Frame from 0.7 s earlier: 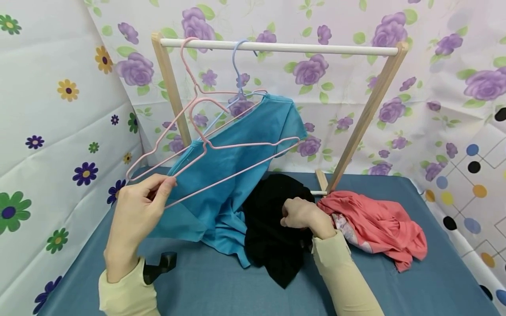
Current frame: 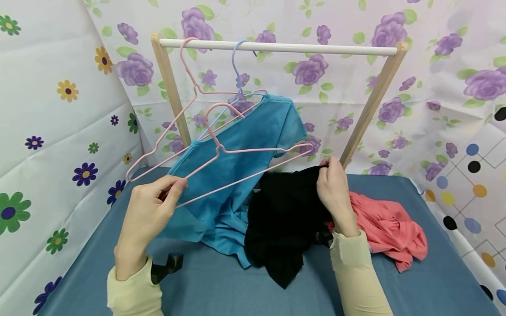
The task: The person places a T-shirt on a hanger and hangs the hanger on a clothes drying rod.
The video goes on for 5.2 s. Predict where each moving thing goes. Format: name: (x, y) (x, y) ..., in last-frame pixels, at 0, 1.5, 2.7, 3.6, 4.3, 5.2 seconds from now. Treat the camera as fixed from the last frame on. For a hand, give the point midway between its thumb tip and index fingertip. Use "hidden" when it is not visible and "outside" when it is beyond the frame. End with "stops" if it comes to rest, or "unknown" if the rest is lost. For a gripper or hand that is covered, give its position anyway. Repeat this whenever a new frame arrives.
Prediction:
pink hanger: (219, 149) (253, 168) (278, 169) (285, 170) (297, 175) (336, 165)
left hand: (185, 185) (211, 185) (236, 183) (244, 184) (247, 177) (264, 170)
right hand: (318, 165) (313, 166) (286, 167) (287, 172) (291, 178) (323, 166)

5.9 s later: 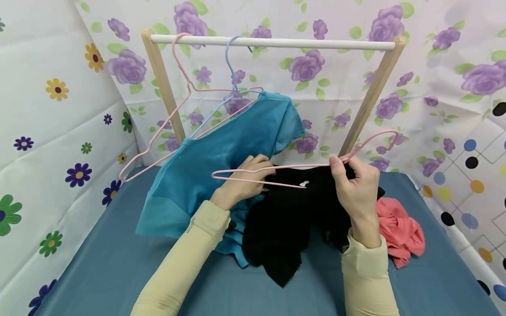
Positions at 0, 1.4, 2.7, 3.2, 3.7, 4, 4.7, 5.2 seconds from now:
pink hanger: (340, 161) (347, 160) (331, 164) (321, 165) (309, 156) (297, 150) (289, 148) (282, 141)
black T-shirt: (289, 214) (290, 202) (292, 214) (291, 214) (291, 212) (291, 210) (288, 206) (288, 204)
left hand: (268, 174) (230, 165) (264, 175) (275, 172) (264, 166) (255, 162) (243, 160) (229, 157)
right hand: (328, 163) (340, 164) (321, 166) (312, 171) (315, 166) (319, 166) (323, 169) (324, 168)

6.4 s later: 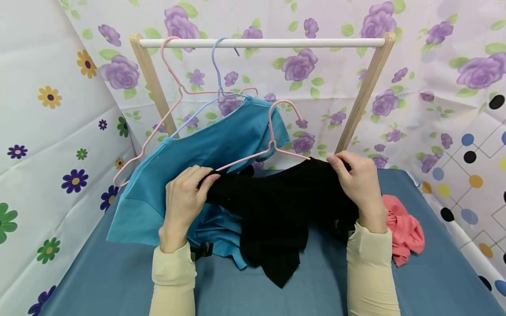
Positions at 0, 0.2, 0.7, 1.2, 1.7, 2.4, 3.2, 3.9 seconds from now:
pink hanger: (273, 146) (270, 144) (260, 141) (246, 134) (234, 121) (232, 81) (242, 81) (247, 90)
black T-shirt: (281, 205) (280, 204) (277, 200) (274, 195) (271, 185) (260, 167) (258, 170) (260, 175)
left hand: (215, 175) (213, 174) (206, 173) (195, 171) (184, 168) (178, 128) (192, 129) (204, 141)
right hand: (324, 161) (335, 154) (342, 144) (332, 150) stops

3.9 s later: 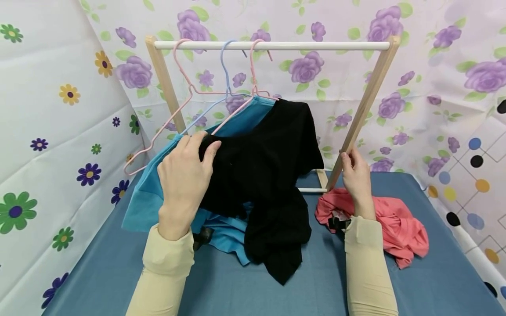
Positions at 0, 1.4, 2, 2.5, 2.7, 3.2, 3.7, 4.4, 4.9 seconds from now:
pink hanger: (191, 90) (191, 90) (186, 90) (160, 75) (143, 77) (89, 105) (75, 113) (119, 112) (159, 119)
left hand: (212, 139) (167, 137) (154, 138) (133, 135) (121, 142) (103, 169) (90, 175) (115, 176) (139, 175)

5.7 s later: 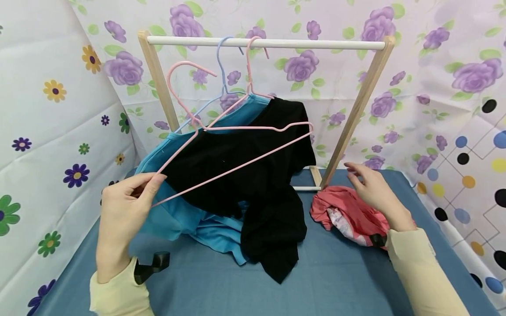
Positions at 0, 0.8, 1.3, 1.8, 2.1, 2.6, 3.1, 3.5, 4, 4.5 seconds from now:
pink hanger: (199, 128) (224, 135) (235, 141) (237, 143) (240, 145) (241, 145) (254, 151) (262, 148) (259, 134) (241, 122)
coral pink T-shirt: (356, 217) (356, 217) (367, 218) (366, 218) (366, 218) (369, 217) (364, 210) (357, 203) (350, 190) (348, 178)
left hand: (164, 178) (183, 180) (190, 182) (191, 182) (193, 183) (194, 183) (202, 187) (212, 184) (215, 174) (203, 163)
right hand: (341, 168) (383, 211) (389, 221) (393, 222) (396, 222) (402, 195) (386, 172) (358, 158) (343, 145) (339, 122)

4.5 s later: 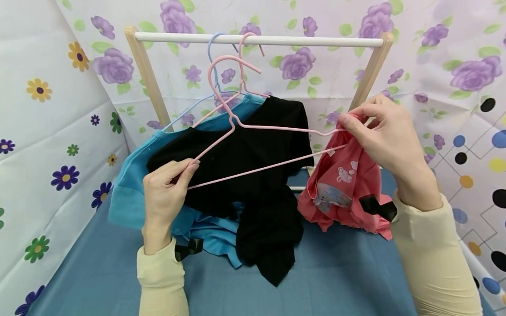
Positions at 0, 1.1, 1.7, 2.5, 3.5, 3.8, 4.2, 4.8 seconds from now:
pink hanger: (235, 122) (254, 134) (273, 131) (311, 152) (348, 154) (356, 155) (373, 153) (365, 155)
coral pink T-shirt: (345, 184) (333, 190) (329, 191) (358, 197) (339, 200) (336, 198) (344, 199) (336, 197)
left hand: (196, 165) (205, 164) (225, 164) (257, 176) (293, 206) (284, 203) (269, 195) (245, 184)
right hand: (336, 122) (324, 137) (307, 141) (300, 155) (331, 151) (337, 151) (353, 148) (349, 150)

